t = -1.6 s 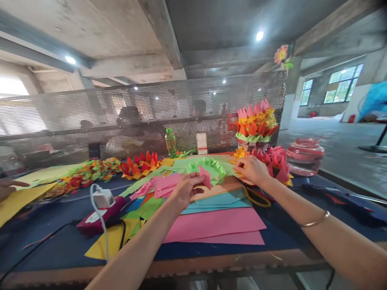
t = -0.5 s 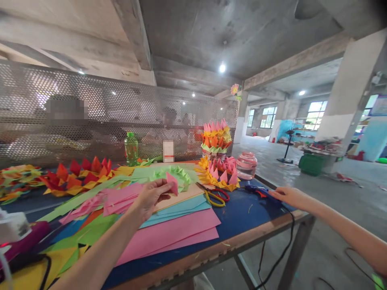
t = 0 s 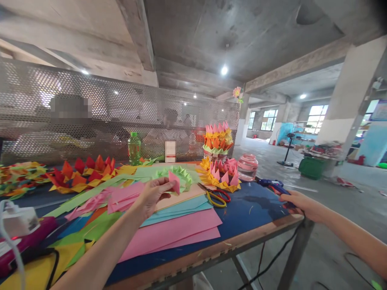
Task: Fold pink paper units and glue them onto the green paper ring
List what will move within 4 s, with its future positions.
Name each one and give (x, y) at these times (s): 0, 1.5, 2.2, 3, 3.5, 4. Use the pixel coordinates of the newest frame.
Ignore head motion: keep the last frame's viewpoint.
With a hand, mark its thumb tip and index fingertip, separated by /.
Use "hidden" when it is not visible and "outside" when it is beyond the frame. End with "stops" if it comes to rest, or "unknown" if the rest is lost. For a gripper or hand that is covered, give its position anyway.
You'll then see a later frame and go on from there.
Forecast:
folded pink paper unit: (174, 182) (165, 183) (166, 183) (167, 185) (165, 182) (164, 182)
blue hot glue gun: (275, 188) (188, 187) (187, 189) stops
left hand: (179, 182)/(176, 184) (165, 178)/(165, 178) (168, 178)/(167, 179) (168, 178)/(168, 179) (166, 177)/(166, 177) (164, 176)/(165, 176)
right hand: (274, 193)/(273, 194) (186, 195)/(186, 196) (186, 197)/(185, 196) (186, 197)/(188, 198) stops

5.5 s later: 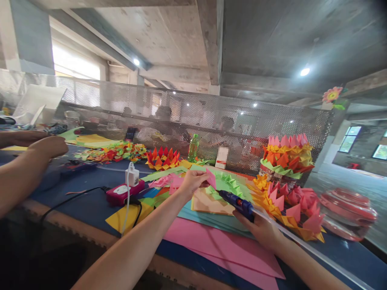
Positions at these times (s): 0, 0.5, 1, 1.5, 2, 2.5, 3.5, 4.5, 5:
folded pink paper unit: hidden (209, 175) (211, 175) (211, 176) (208, 175) (213, 179) (226, 203) (223, 211) (222, 212)
green paper ring: (225, 186) (225, 186) (225, 186) (225, 186) (225, 186) (218, 188) (210, 194) (214, 203) (216, 204)
blue hot glue gun: (239, 205) (272, 213) (320, 243) (382, 282) outside stops
right hand: (236, 212)/(239, 216) (268, 223)/(268, 225) unknown

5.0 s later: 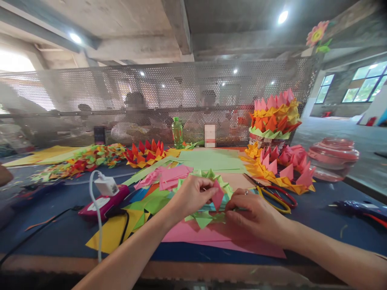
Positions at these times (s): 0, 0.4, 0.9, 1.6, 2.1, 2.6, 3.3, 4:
folded pink paper unit: (218, 196) (218, 197) (225, 202) (226, 201) (227, 204) (226, 203) (227, 204) (229, 207)
green paper ring: (204, 199) (204, 199) (203, 191) (202, 190) (201, 189) (199, 192) (200, 197) (202, 195)
left hand: (220, 191)/(218, 200) (219, 191)/(218, 200) (226, 198)/(222, 208) (225, 198)/(225, 210) (225, 202)/(226, 213) (227, 202)/(224, 214) (226, 204)/(227, 215) (229, 207)/(229, 217)
right hand: (228, 213)/(229, 219) (225, 219)/(231, 222) (232, 221)/(236, 231) (228, 224)/(230, 229) (233, 223)/(236, 233) (238, 216)/(234, 229) (244, 209)/(241, 215) (250, 216)/(240, 213)

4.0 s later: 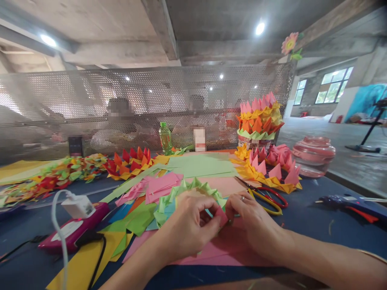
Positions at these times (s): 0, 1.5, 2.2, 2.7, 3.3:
left hand: (221, 217)/(221, 229) (212, 227)/(223, 229) (211, 228)/(223, 214) (212, 227)/(226, 211) (220, 236)/(227, 216)
right hand: (244, 223)/(233, 222) (223, 234)/(231, 223) (224, 232)/(223, 231) (224, 233)/(226, 236) (219, 232)/(224, 236)

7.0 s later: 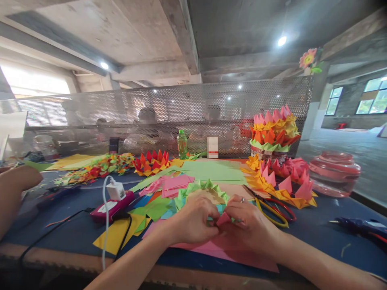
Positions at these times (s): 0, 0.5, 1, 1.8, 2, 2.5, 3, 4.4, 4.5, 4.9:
folded pink paper unit: (223, 218) (224, 218) (224, 208) (224, 215) (224, 215) (227, 209) (234, 188) (229, 176) (228, 176) (224, 175)
green paper ring: (203, 201) (205, 202) (210, 202) (207, 202) (206, 202) (207, 196) (214, 185) (216, 168) stops
left hand: (221, 231)/(206, 230) (225, 237)/(223, 233) (219, 211)/(218, 211) (228, 240)/(228, 223) (227, 239)/(227, 224) (225, 234)/(222, 220) (209, 185)/(210, 181) (212, 173)/(215, 172) stops
right hand: (222, 222)/(228, 232) (228, 231)/(230, 229) (227, 218)/(226, 219) (226, 228)/(228, 223) (229, 227)/(229, 224) (227, 215)/(229, 218) (232, 196)/(233, 197) (231, 181)/(230, 179) (234, 178)/(231, 178) (238, 176)/(233, 176)

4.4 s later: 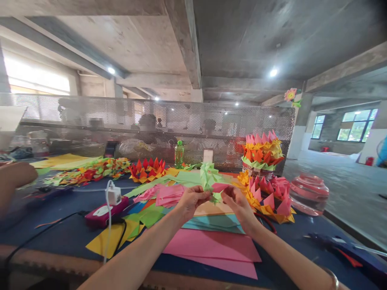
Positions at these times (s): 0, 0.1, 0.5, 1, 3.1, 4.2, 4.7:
folded pink paper unit: (220, 188) (219, 189) (216, 188) (220, 197) hidden hidden hidden
green paper ring: (210, 180) (209, 181) (209, 181) (215, 180) (225, 182) (228, 185) (228, 185)
blue hot glue gun: (342, 248) (342, 248) (342, 248) (342, 248) hidden (253, 214) (251, 214)
left hand: (206, 184)/(208, 184) (205, 185)/(208, 184) (207, 186)/(209, 186) (212, 191)/(213, 192) (220, 201)/(217, 200) (222, 204)/(218, 203) (221, 204)/(217, 203)

